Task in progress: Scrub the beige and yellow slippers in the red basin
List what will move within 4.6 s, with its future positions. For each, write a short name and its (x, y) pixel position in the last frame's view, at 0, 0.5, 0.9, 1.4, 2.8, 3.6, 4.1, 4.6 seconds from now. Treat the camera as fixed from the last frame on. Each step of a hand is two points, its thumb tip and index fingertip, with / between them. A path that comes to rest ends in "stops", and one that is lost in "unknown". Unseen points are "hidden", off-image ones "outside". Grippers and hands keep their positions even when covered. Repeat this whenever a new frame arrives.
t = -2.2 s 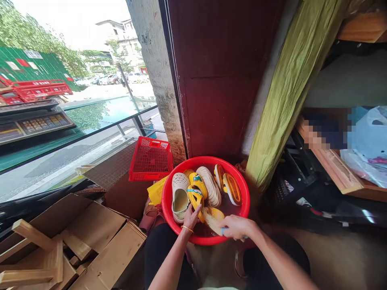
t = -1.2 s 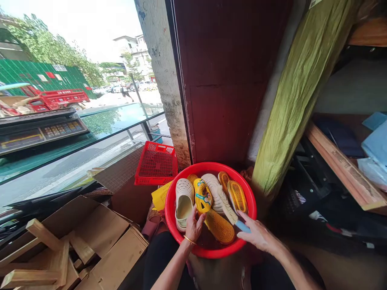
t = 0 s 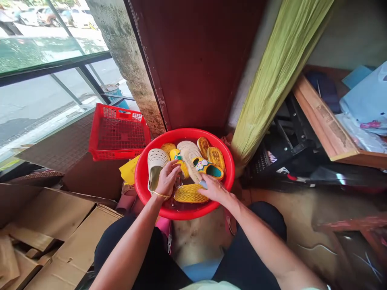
scrub brush with blue handle: (194, 172) (190, 180) (190, 175) (201, 154) (183, 157) (172, 171) (181, 160) (190, 148)
yellow slipper with green dinosaur: (191, 193) (187, 200) (202, 197) (175, 165) (176, 171) (176, 173) (181, 160) (174, 162)
left hand: (181, 167)/(179, 161) (180, 199)/(179, 193) (201, 199)/(195, 191) (178, 170)/(174, 171) (180, 168)/(178, 164) (177, 174)/(179, 175) (184, 175)/(175, 162) (168, 161)/(172, 157)
right hand: (199, 189)/(198, 173) (203, 194)/(198, 184) (202, 191)/(198, 183) (205, 172)/(204, 158) (188, 173)/(184, 163) (191, 179)/(181, 171) unknown

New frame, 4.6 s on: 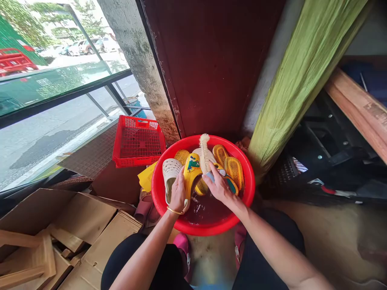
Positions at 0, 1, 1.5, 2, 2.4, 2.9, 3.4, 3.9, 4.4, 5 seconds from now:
scrub brush with blue handle: (206, 158) (205, 175) (214, 201) (202, 200) (194, 187) (209, 179) (225, 166) (215, 158) (223, 152) (227, 146)
yellow slipper with green dinosaur: (190, 175) (183, 173) (200, 177) (185, 175) (181, 165) (172, 177) (190, 175) (201, 169) (207, 168) (216, 161)
left hand: (184, 173)/(187, 167) (175, 173)/(185, 172) (194, 179)/(194, 173) (182, 176)/(184, 171) (178, 169)/(185, 167) (166, 172)/(176, 169) (194, 185)/(182, 164) (201, 178)/(190, 160) (211, 183)/(204, 163) (177, 178)/(176, 180)
right hand: (204, 179)/(203, 163) (212, 188)/(207, 173) (206, 192)/(201, 186) (208, 209)/(199, 197) (211, 204)/(199, 192) (222, 192)/(212, 184) (216, 169)/(217, 164) (210, 165)/(210, 172) (217, 159)/(216, 167) (220, 162)/(222, 161)

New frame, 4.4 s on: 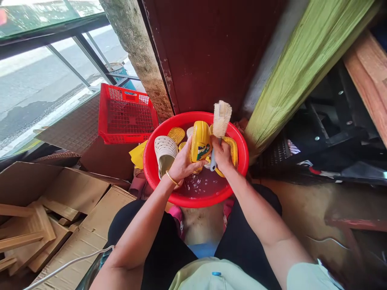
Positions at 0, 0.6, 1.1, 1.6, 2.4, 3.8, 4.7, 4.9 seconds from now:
scrub brush with blue handle: (220, 129) (224, 123) (197, 148) (200, 142) (189, 137) (209, 140) (203, 144) (202, 144)
yellow slipper with green dinosaur: (201, 142) (209, 138) (220, 141) stops
beige clog with strap: (166, 155) (167, 160) (167, 153) (178, 150) hidden (177, 158) (182, 158) (182, 157)
left hand: (204, 160)/(198, 140) (169, 156)/(169, 158) (163, 152)/(161, 155) (164, 150)/(169, 150) unknown
right hand: (212, 136)/(211, 145) (215, 140)/(218, 139) (198, 163)/(202, 164) (202, 158)/(204, 158) (203, 157)/(196, 144) (214, 155)/(213, 143) (210, 160)/(209, 146) (210, 160)/(209, 146)

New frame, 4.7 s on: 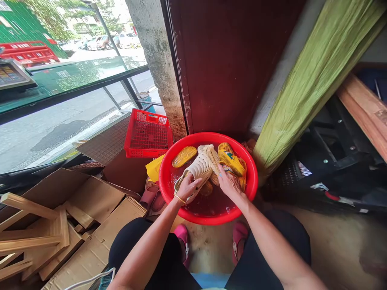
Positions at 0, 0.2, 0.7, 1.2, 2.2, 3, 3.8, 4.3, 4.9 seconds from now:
scrub brush with blue handle: (214, 161) (213, 161) (214, 161) (214, 162) (209, 167) (210, 176) (214, 157) (216, 176) (216, 175)
left hand: (202, 178)/(201, 174) (201, 185)/(198, 184) (198, 186)/(196, 185) (199, 188)/(197, 182) (195, 175)/(196, 176) (197, 180)/(194, 187) (208, 192)/(206, 189) (207, 190)/(205, 187) (207, 187)/(206, 187)
right hand: (220, 177)/(219, 164) (220, 176)/(220, 164) (220, 177)/(219, 164) (220, 177)/(219, 165) (214, 184)/(212, 171) (214, 186)/(210, 176) (218, 169)/(216, 157) (223, 187)/(218, 176) (218, 184)/(216, 172)

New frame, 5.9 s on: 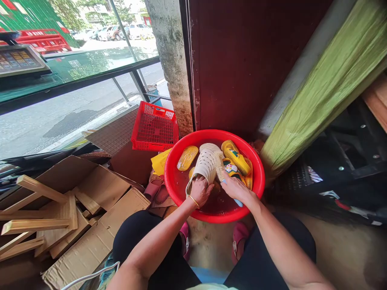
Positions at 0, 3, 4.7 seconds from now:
scrub brush with blue handle: (221, 171) (197, 192) (200, 177)
beige clog with strap: (203, 172) (191, 173) (195, 159)
left hand: (212, 185)/(209, 185) (188, 165)/(189, 167) (193, 163)/(189, 156)
right hand: (223, 183)/(222, 172) (213, 202)/(202, 193) (215, 192)/(209, 176)

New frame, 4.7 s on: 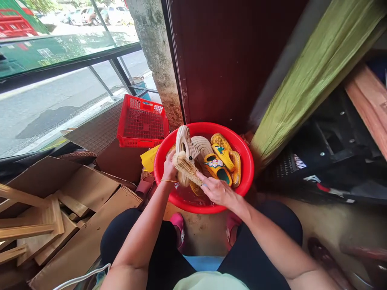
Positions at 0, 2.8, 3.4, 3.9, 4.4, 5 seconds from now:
scrub brush with blue handle: (190, 171) (201, 156) (230, 135) (232, 139) (233, 137) (196, 171)
beige clog with strap: (185, 153) hidden (207, 152) (219, 156) (220, 157) (222, 158)
right hand: (206, 184)/(199, 169) (215, 171)/(210, 160) (229, 157)/(233, 144) (224, 163)/(238, 144) (232, 159)/(241, 144) (208, 183)/(203, 171)

